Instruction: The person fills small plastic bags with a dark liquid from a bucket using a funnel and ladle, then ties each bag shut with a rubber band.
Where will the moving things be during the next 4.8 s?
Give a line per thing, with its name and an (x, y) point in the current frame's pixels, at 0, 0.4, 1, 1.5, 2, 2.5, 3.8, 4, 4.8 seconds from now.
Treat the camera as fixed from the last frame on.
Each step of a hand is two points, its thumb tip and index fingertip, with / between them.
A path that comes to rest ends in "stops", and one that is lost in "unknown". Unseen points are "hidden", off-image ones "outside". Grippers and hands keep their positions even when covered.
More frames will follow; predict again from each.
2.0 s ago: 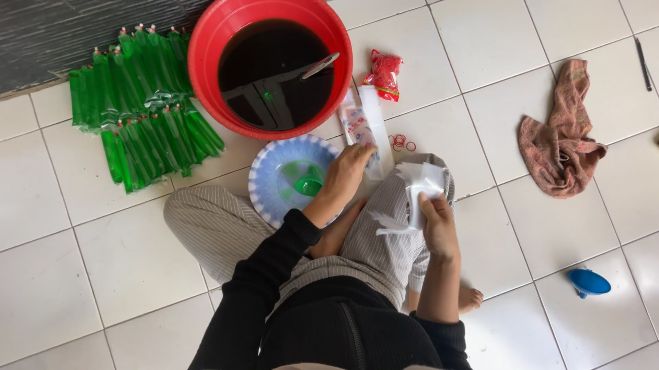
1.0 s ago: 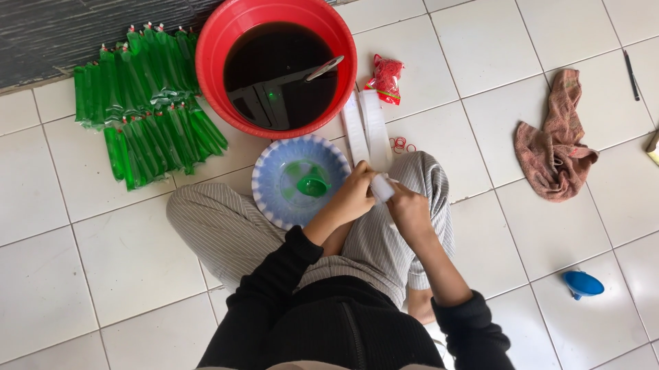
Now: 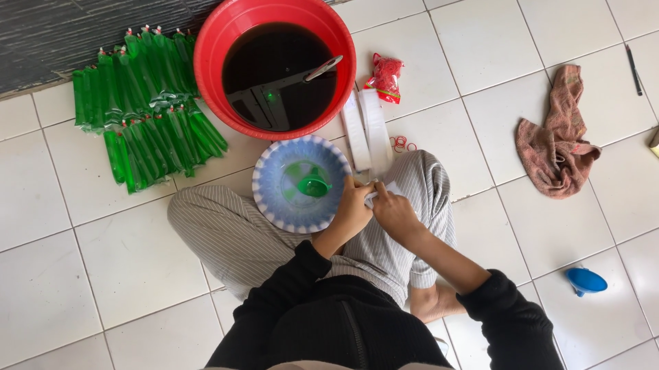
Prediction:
bunch of translucent white plastic bags: (379, 193) (386, 198) (385, 204) (382, 197) (400, 194) (425, 189) hidden hidden hidden
printed plastic packet: hidden hidden hidden hidden (392, 180) (388, 191) (372, 181) (360, 196) (350, 185)
left hand: (371, 200)/(377, 183) (370, 198)/(380, 180) (375, 192)/(385, 176) (374, 189)/(389, 177) (393, 181)/(393, 152) (398, 161)/(391, 181) (377, 183)/(389, 173) (378, 187)/(378, 199) (349, 142)/(373, 166)
right hand: (384, 202)/(381, 208) (382, 191)/(382, 194) (386, 196)/(382, 192) (386, 188)/(384, 186) (416, 182)/(409, 176) (419, 166)/(399, 160) (392, 160)/(407, 140) (396, 156)/(412, 133) (382, 154)/(395, 139)

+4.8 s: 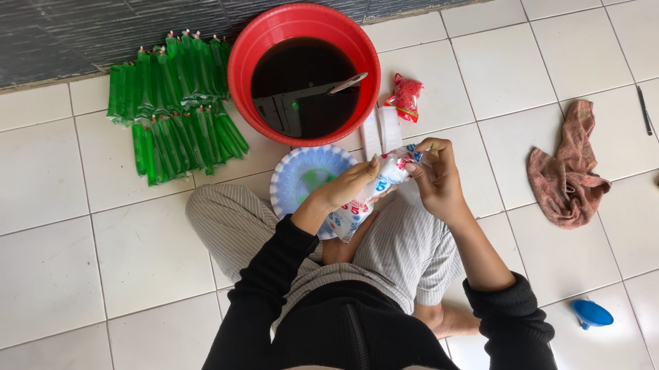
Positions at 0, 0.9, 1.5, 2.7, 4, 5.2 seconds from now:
printed plastic packet: (373, 192) (362, 207) (371, 203) (373, 204) (414, 183) (384, 120)
left hand: (377, 150)/(397, 176) (382, 165)/(393, 187) (387, 181)/(386, 202) (371, 184)/(401, 157) (379, 225)/(384, 188) (384, 150)/(382, 152)
right hand: (406, 165)/(420, 152) (388, 185)/(376, 149) (423, 191)/(416, 154) (384, 204)/(372, 158) (421, 174)/(438, 161) (392, 173)/(397, 172)

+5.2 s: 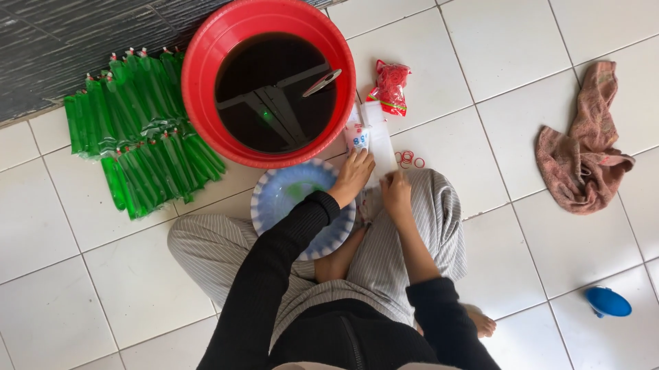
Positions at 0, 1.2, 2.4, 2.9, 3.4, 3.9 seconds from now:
printed plastic packet: (359, 142) (347, 185) stops
narrow clear plastic bag: (383, 154) (382, 188) (255, 251) (259, 249) (266, 257) hidden
green funnel: (298, 244) (298, 244) (307, 223) (269, 279) (253, 297) (251, 259)
left hand: (369, 160)/(368, 161) (385, 166)/(384, 166) (259, 246)/(244, 233) (274, 250)/(253, 233) (287, 249)/(249, 224) (292, 231)/(274, 217)
right hand: (383, 179)/(388, 176) (379, 195)/(390, 187) (329, 193)/(331, 191) (319, 212)/(315, 209) (309, 218)/(309, 214) (312, 142)/(315, 139)

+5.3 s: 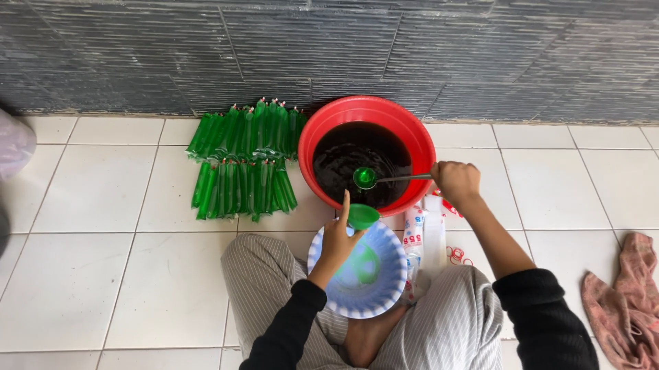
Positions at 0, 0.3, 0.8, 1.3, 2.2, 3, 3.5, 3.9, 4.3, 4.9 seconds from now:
narrow clear plastic bag: hidden hidden (356, 227) (364, 215) hidden hidden (377, 244) (386, 251) (380, 249) (355, 236)
green funnel: (360, 217) (369, 194) (379, 175) (387, 168) (359, 185) (358, 220) (389, 211) (401, 207) (394, 208) (369, 207)
metal ladle: (399, 179) (415, 176) (441, 172) (470, 174) (401, 183) (416, 190) (449, 203) (475, 213) (461, 240) (447, 183)
left hand: (366, 231)/(345, 192) (378, 208)/(350, 169) (384, 192)/(350, 149) (392, 188)/(363, 125) (361, 204)/(351, 155) (357, 231)/(344, 185) (387, 226)/(366, 169) (402, 227)/(378, 159) (392, 227)/(372, 160) (371, 227)/(353, 170)
right hand: (435, 167)/(443, 179) (465, 160)/(473, 175) (521, 162)/(524, 190) (564, 199)/(569, 215) (412, 192)/(430, 195) (447, 187)/(467, 196) (499, 200)/(530, 216) (523, 219)/(567, 244) (493, 250)/(531, 268) (489, 203)/(507, 224)

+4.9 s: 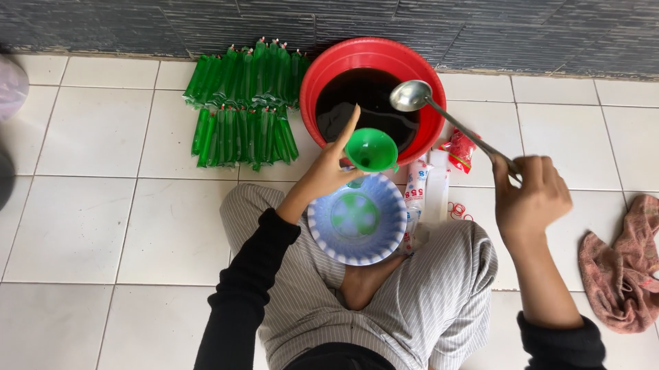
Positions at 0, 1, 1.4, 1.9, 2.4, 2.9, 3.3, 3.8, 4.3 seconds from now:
narrow clear plastic bag: (355, 181) hidden hidden (371, 208) (357, 200) (349, 194) (349, 195) stops
green funnel: (371, 150) (354, 167) (372, 175) (380, 178) (371, 171) (357, 163) (352, 161) (354, 172) (365, 167)
metal ladle: (456, 124) (411, 145) (425, 160) (435, 179) (425, 190) (427, 144) (402, 144) (413, 145) (425, 159)
left hand: (372, 173)/(355, 109) (353, 180)/(340, 143) (370, 186)/(358, 146) (382, 190)/(358, 137) (372, 186)/(351, 129) (357, 177)/(338, 125) (347, 178)/(332, 133) (351, 188)/(340, 146) (368, 181)/(344, 127)
right hand: (499, 150)/(516, 172) (441, 145)/(458, 153) (475, 165)/(491, 172) (482, 201)/(506, 215) (457, 221)/(483, 233) (456, 168)/(471, 177) (412, 151)/(430, 156) (448, 151)/(465, 160) (479, 180)/(498, 194)

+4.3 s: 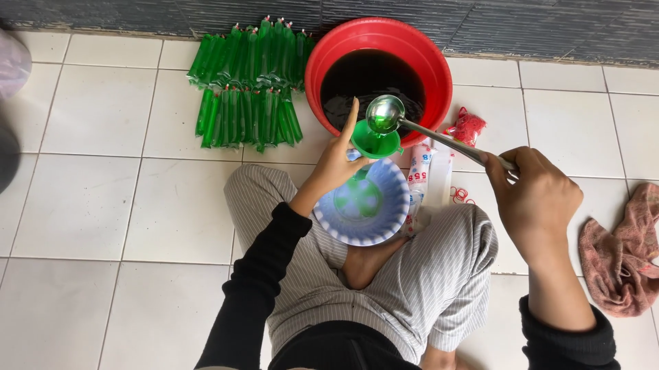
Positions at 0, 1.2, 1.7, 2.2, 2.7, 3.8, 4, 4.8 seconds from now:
narrow clear plastic bag: (359, 175) (363, 178) (352, 178) (342, 196) (351, 196) (359, 190) (363, 188) (371, 191)
green funnel: (375, 140) (377, 142) (357, 146) (344, 163) (372, 184) (355, 206) stops
metal ladle: (435, 135) (443, 138) (423, 146) (396, 195) (388, 208) stops
left hand: (377, 158)/(354, 100) (379, 163)/(359, 104) (360, 164)/(339, 109) (342, 176)/(335, 153) (360, 192)/(363, 176) (368, 184)/(361, 180) (374, 193)/(368, 183) (384, 184)/(375, 183)
right hand: (489, 156)/(508, 170) (495, 159)/(513, 172) (447, 167)/(450, 166) (415, 214)/(423, 214) (393, 180)/(385, 182) (363, 183)/(362, 176) (360, 182)/(363, 184) (386, 175)/(380, 160)

